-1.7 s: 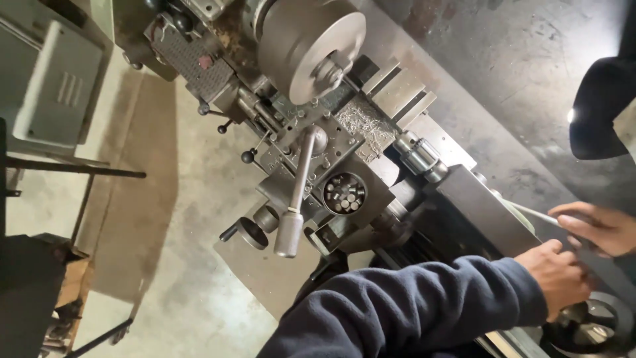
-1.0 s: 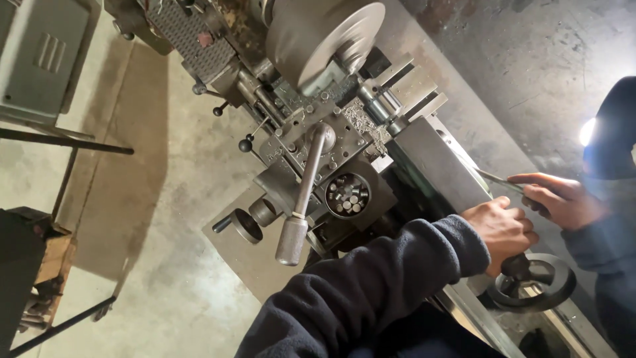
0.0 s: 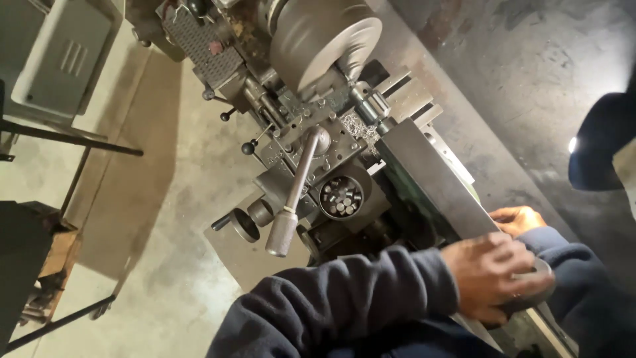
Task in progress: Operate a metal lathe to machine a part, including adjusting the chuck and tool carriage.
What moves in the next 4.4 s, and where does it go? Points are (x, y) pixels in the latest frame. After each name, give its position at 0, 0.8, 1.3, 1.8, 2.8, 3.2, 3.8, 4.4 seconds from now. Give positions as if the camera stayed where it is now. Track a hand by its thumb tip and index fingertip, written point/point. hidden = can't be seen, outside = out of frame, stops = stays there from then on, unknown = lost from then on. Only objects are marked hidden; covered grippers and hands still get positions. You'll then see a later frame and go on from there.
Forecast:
grey tailstock with drill chuck: (432, 179) (432, 179) (432, 179) (432, 179) (432, 179) (432, 179) (455, 191) (457, 179)
spoked tailstock handwheel: (525, 286) (536, 298) (539, 279) (534, 278) (537, 289) (519, 282) (526, 281) (526, 281)
left hand: (501, 315)/(548, 271) (578, 269)/(569, 256) (543, 262)/(532, 252) (531, 264)/(524, 253) (532, 265)/(526, 255) (529, 263)/(526, 253) (435, 158)/(404, 119) (446, 131)/(405, 111)
right hand: (489, 224)/(484, 219) (512, 308)/(529, 287) (530, 285)/(571, 261) (541, 272)/(563, 256) (558, 262)/(551, 266) (559, 268)/(546, 268) (497, 202)/(487, 193) (498, 197)/(490, 191)

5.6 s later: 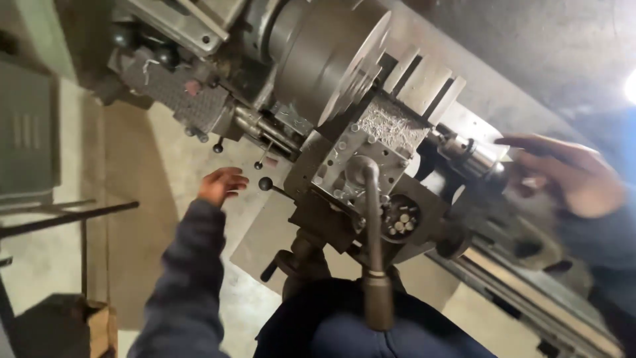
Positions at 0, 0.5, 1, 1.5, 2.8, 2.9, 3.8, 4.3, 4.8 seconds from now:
T-handle chuck key: hidden outside outside outside (259, 6) (274, 22) (287, 29) (297, 28) (326, 49)
small metal rod workpiece: hidden hidden hidden hidden (331, 87) (331, 87) (334, 103) (332, 91) hidden
thin ball-tipped spindle lever: (260, 162) (259, 154) (264, 157) (240, 172) stops
left hand: (229, 175)/(239, 171) (267, 169)/(261, 149) (269, 170)/(262, 149) (208, 139)/(218, 127) (258, 17)/outside (274, 28)/outside (320, 24)/outside outside outside
right hand: (521, 168)/(498, 141) (363, 95)/(338, 94) (361, 90)/(348, 90) (379, 95)/(357, 91) (419, 121)/(396, 113) (449, 139)/(426, 126) (348, 85)/(350, 84) (343, 76)/(343, 76) (369, 221)/(374, 208)

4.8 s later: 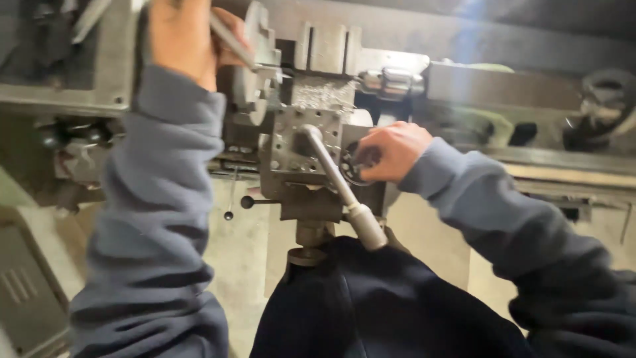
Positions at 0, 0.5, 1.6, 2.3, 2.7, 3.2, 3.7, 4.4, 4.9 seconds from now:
small metal rod workpiece: hidden hidden hidden (384, 227) (380, 223) (403, 256) (395, 258) (295, 48) (269, 61)
left hand: outside (300, 240)/(294, 238) (362, 224)/(364, 217) (365, 221)/(355, 210) (366, 218)/(354, 208) (400, 260)/(392, 241) (393, 269)/(394, 255) (219, 166)/(216, 154) (143, 6)/(138, 19)
right hand: (363, 174)/(361, 161) (368, 219)/(366, 195) (373, 224)/(361, 214) (378, 215)/(372, 210) (388, 221)/(374, 214) (402, 251)/(395, 243) (396, 267)/(385, 261) (319, 73)/(311, 61) (290, 76)/(294, 65)

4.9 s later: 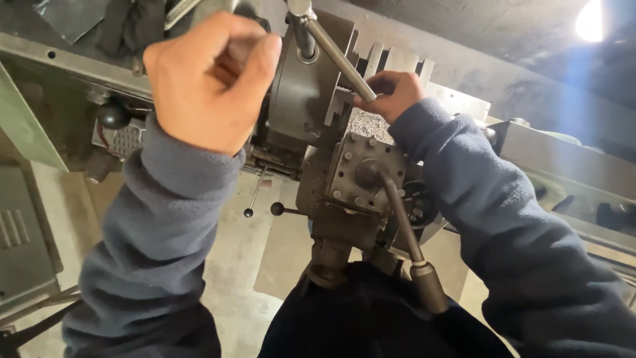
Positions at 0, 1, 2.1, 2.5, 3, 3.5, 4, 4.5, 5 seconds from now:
T-handle chuck key: (313, 30) (306, 17) (296, 20) outside outside (301, 19) (310, 11) (97, 69) (85, 29)
small metal rod workpiece: (358, 96) (352, 99) (341, 92) (341, 91) (339, 87) hidden hidden hidden hidden
left hand: (274, 37)/(261, 47) (325, 1)/outside (301, 2)/outside (303, 29)/outside outside (330, 4)/outside (302, 27)/outside (101, 72)/(96, 20) (247, 215)/(238, 201)
right hand: (356, 101)/(361, 89) (360, 111)/(353, 94) (359, 116)/(348, 94) (359, 115)/(346, 95) (361, 116)/(347, 95) (371, 39)/outside (323, 67)/outside (264, 136)/(264, 50) (280, 67)/outside

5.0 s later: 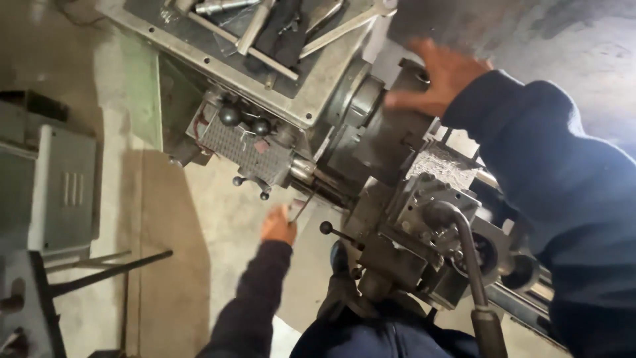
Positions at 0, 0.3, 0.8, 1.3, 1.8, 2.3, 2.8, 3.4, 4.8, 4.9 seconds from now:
grey tailstock with drill chuck: outside outside outside outside outside (611, 212) outside outside stops
steel tailstock locking lever: hidden hidden hidden hidden outside (608, 171) (608, 177) hidden hidden hidden
thin ball-tipped spindle lever: (293, 219) (284, 206) (338, 215) stops
left hand: (288, 221)/(283, 206) (290, 228)/(284, 206) (323, 326)/(316, 312) outside outside outside outside outside outside outside
right hand: (395, 93)/(419, 37) (565, 141)/(565, 107) outside (591, 216)/(575, 220) outside outside/(628, 182) outside/(614, 171) (601, 204)/(582, 194) outside outside

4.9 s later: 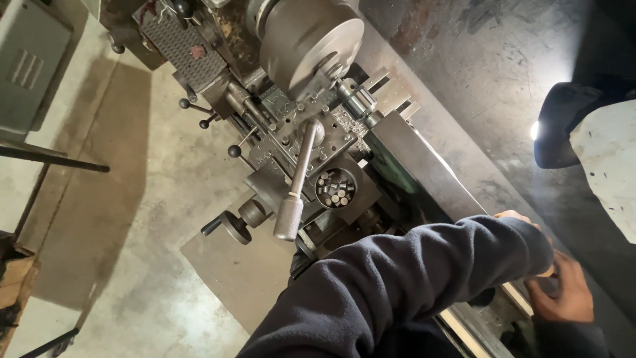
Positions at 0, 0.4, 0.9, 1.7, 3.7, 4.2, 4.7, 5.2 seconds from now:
spoked tailstock handwheel: (537, 273) (538, 264) (534, 259) (512, 253) hidden hidden hidden hidden
thin ball-tipped spindle lever: (206, 122) (206, 122) (206, 122) (206, 122) (206, 122) (230, 127) (224, 137) (224, 137)
left hand: (542, 266)/(535, 255) (538, 258)/(536, 248) (538, 247)/(540, 237) (456, 270)/(447, 261) (201, 149)/(200, 143) (251, 148)/(242, 131) (200, 10)/(208, 4) outside
right hand: (527, 280)/(549, 253) (535, 286)/(557, 264) (543, 283)/(559, 258) (487, 186)/(476, 186) unknown

